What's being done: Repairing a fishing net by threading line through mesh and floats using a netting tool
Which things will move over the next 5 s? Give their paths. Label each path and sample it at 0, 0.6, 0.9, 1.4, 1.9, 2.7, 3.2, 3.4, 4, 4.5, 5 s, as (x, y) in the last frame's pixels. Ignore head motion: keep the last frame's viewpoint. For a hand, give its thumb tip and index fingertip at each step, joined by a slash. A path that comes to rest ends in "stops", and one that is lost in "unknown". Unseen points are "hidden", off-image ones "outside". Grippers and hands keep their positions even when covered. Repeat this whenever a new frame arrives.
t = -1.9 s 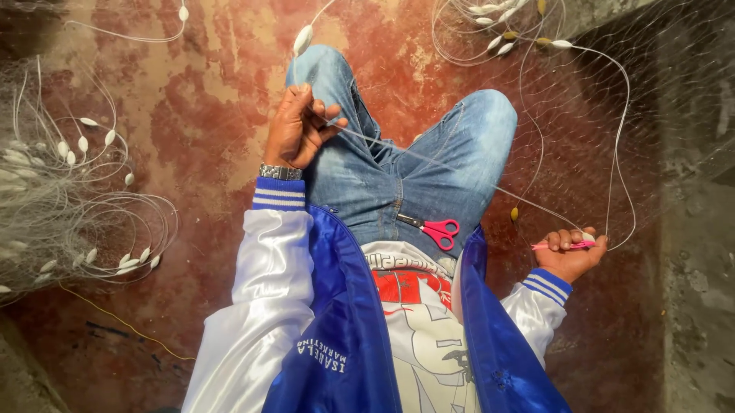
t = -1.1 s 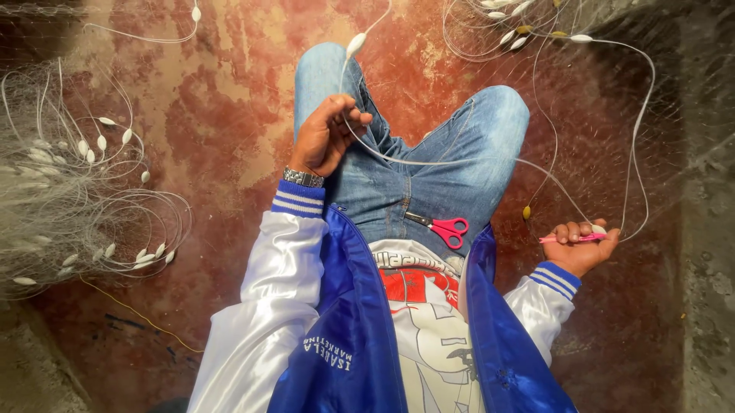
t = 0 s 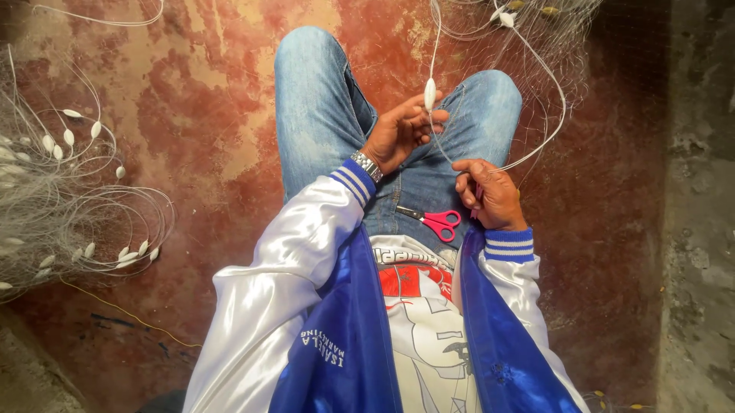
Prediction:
pink netting needle: (478, 200) (478, 195) (481, 192) (481, 192) (513, 202) (535, 219) (532, 200) (528, 203) (517, 210) (537, 224) (542, 222)
fishing net with white float line: (446, 155) (434, 150) (431, 140) (431, 148) (456, 155) (475, 160) (465, 107) (456, 139) (466, 146) (484, 172) (489, 172)
left hand: (422, 108)/(441, 94) (400, 88)/(390, 97) (386, 82)/(384, 98) (376, 78)/(380, 105) (375, 77)/(379, 100) (367, 91)/(377, 98) (402, 103)/(403, 100) (430, 124)/(432, 118) (400, 93)/(393, 87) (386, 86)/(387, 113) (395, 89)/(398, 110)
right hand: (475, 164)/(457, 163) (483, 158)/(469, 160) (491, 154)/(481, 164) (494, 153)/(485, 165) (557, 176)/(543, 177) (580, 202)/(567, 198) (570, 166)/(545, 156) (478, 154)/(470, 145) (536, 174)/(518, 166) (582, 210)/(561, 205) (590, 210)/(567, 208)

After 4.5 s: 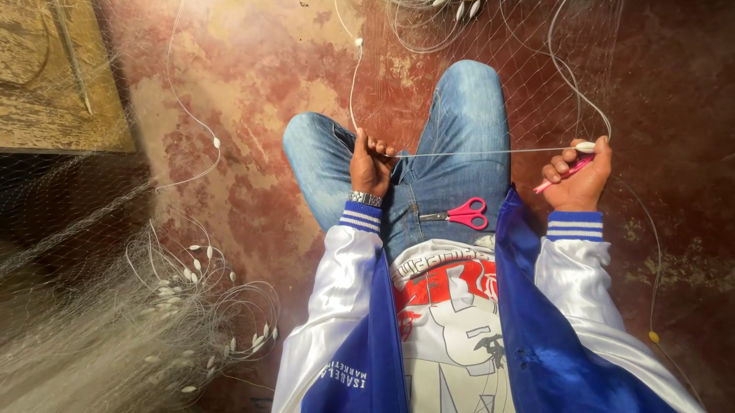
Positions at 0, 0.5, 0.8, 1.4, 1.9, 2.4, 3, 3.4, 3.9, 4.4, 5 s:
pink netting needle: (564, 173) (567, 170) (528, 169) (490, 172) (520, 164) (555, 170) (533, 171) (576, 176) (517, 167) (503, 193) (667, 176)
fishing net with white float line: (477, 153) (481, 150) (441, 125) (440, 144) (443, 149) (458, 156) (417, 163) (436, 174) (426, 162) (443, 175) (469, 165)
left hand: (359, 128)/(371, 147) (366, 127)/(377, 140) (395, 133)/(406, 130) (388, 134)/(387, 127) (332, 128)/(340, 133) (337, 129)/(349, 126) (285, 161)/(284, 172) (263, 171)/(277, 166) (403, 165)/(394, 150) (396, 160)/(393, 156) (271, 165)/(277, 164)
right hand: (603, 139)/(578, 145) (611, 135)/(585, 144) (545, 120)/(512, 130) (495, 131)/(483, 136) (544, 125)/(531, 132) (590, 139)/(579, 143) (560, 134)/(544, 150) (614, 148)/(597, 157) (491, 164)/(489, 155) (510, 155)/(486, 163) outside/(724, 156)

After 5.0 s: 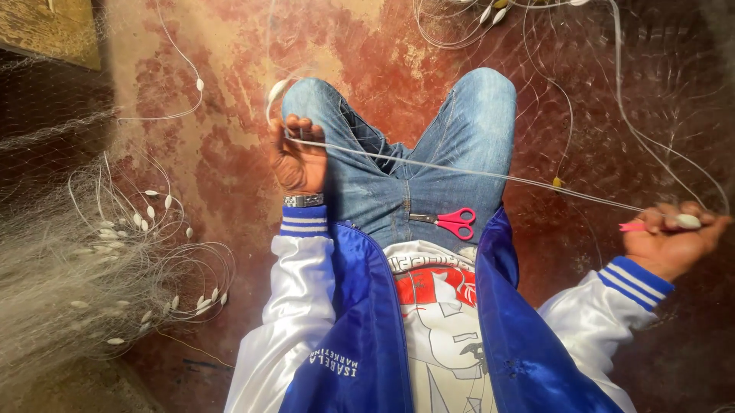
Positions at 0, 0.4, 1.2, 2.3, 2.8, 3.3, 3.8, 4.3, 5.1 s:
pink netting needle: (650, 226) (668, 235) (634, 230) hidden (540, 211) (603, 209) (623, 215) (641, 225) (664, 232)
fishing net with white float line: (482, 174) (480, 187) (459, 199) (449, 186) (433, 168) (471, 189) (472, 190) (471, 194) (473, 184)
left hand: (276, 125)/(284, 125) (269, 122)/(272, 132) (258, 155)/(262, 153) (433, 171)/(435, 176) (304, 133)/(315, 130) (312, 143)/(316, 144) (292, 142)/(298, 146) (270, 147)/(279, 149) (276, 143)/(277, 150)
right hand: (728, 212)/(705, 220) outside/(724, 239) (689, 224)/(672, 232) (470, 184)/(453, 175) (589, 180)/(552, 182) (649, 178)/(641, 191) (676, 191)/(662, 198) (694, 201)/(682, 204) (711, 217)/(707, 220)

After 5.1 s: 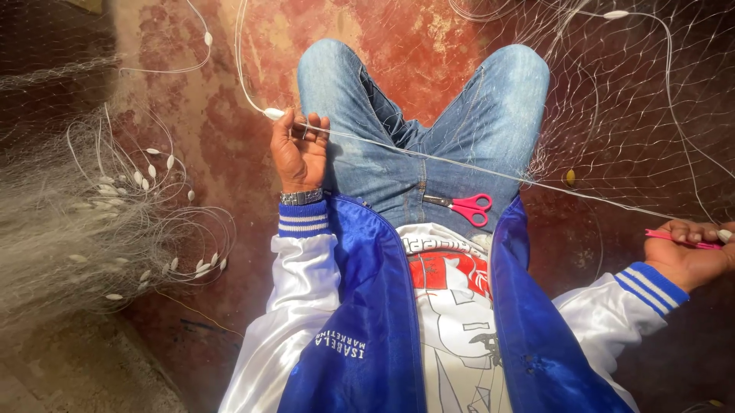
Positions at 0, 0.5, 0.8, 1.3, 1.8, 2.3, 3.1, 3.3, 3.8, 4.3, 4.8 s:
pink netting needle: (682, 239) (679, 239) (679, 239) (658, 227) (497, 203) (526, 228) (538, 245) (538, 247) (546, 249) (550, 246) (551, 242)
fishing net with white float line: (494, 173) (493, 175) (493, 176) (491, 167) (444, 196) (489, 207) (490, 224) (490, 228) (487, 229) (483, 215) (483, 214)
left hand: (290, 111)/(291, 119) (290, 112)/(291, 123) (290, 114)/(291, 123) (315, 119)/(316, 129) (380, 147)/(383, 150) (462, 213)/(464, 174) (446, 200)/(449, 187) (445, 201)/(444, 191) (447, 202)/(444, 192) (423, 184)/(417, 175) (419, 183)/(412, 171)
right hand: (734, 228)/(731, 231) (732, 225)/(725, 230) (731, 226)/(726, 228) (731, 214)/(692, 196) (515, 168)/(478, 160) (534, 206)/(508, 208) (532, 228)/(528, 218) (528, 232)/(528, 223) (514, 242)/(526, 232) (539, 236)/(547, 230) (540, 230)/(545, 223)

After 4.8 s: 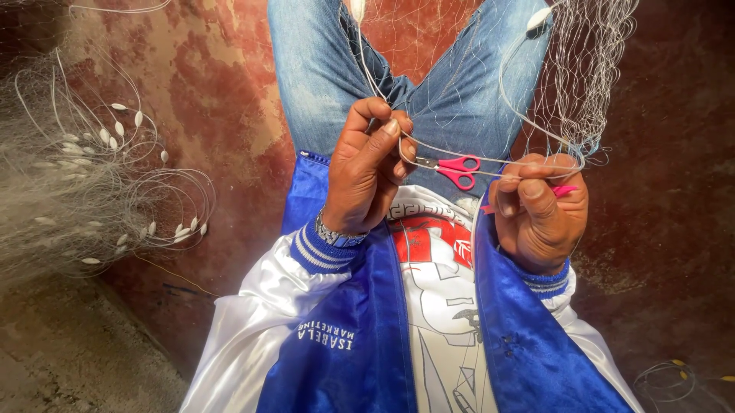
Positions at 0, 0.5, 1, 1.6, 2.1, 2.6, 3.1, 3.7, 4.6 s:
pink netting needle: (537, 196) (536, 193) (531, 193) (564, 183) (574, 183) (585, 180) (593, 180) (606, 178) (496, 186)
fishing net with white float line: (465, 163) (465, 160) (465, 160) (476, 142) (477, 134) (480, 138) (484, 131) (493, 137) (466, 162)
left hand: (393, 125)/(385, 111) (394, 123)/(385, 107) (396, 122)/(380, 100) (389, 116)/(382, 94) (371, 104)/(366, 95) (333, 92)/(366, 83) (347, 91)/(364, 82) (369, 97)/(380, 90) (442, 151)/(447, 139)
right hand: (526, 182)/(533, 175) (527, 177)/(528, 169) (549, 175)/(538, 170) (618, 150)/(588, 164) (633, 146)/(605, 160) (643, 144)/(617, 159) (653, 144)/(628, 157) (661, 155)/(642, 148) (467, 188)/(484, 150)

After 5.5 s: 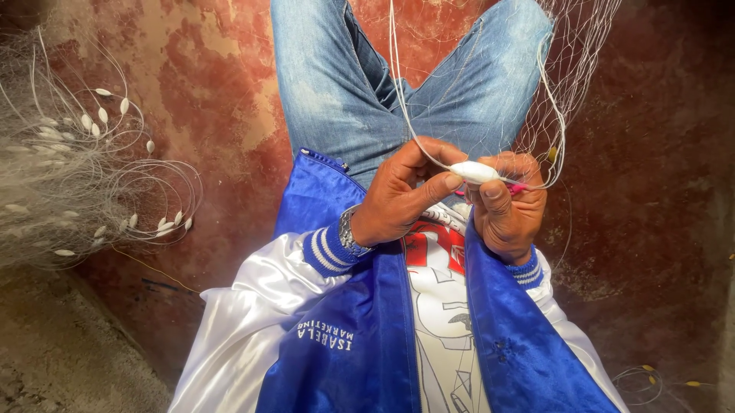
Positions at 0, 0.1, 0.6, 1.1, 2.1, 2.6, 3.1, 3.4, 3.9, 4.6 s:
pink netting needle: (505, 188) (505, 188) (502, 186) (501, 180) (499, 182) (497, 176) (495, 170) (506, 183) (570, 207) (674, 247)
fishing net with white float line: (474, 172) (474, 172) (472, 173) (468, 168) (470, 166) (467, 165) (459, 156) (453, 158) (474, 128) (548, 41)
left hand: (459, 179)/(463, 156) (460, 179)/(464, 156) (462, 186)/(465, 163) (460, 177)/(462, 157) (463, 178)/(461, 150) (450, 167)/(455, 147) (429, 155)/(435, 137) (376, 103)/(374, 91) (305, 30)/(293, 10) outside
right hand: (488, 180)/(491, 159) (488, 180)/(491, 160) (493, 178)/(486, 165) (489, 170)/(478, 161) (503, 162)/(479, 169) (498, 161)/(478, 172) (479, 159)/(470, 156) (486, 174)/(483, 166) (583, 183)/(580, 173) outside

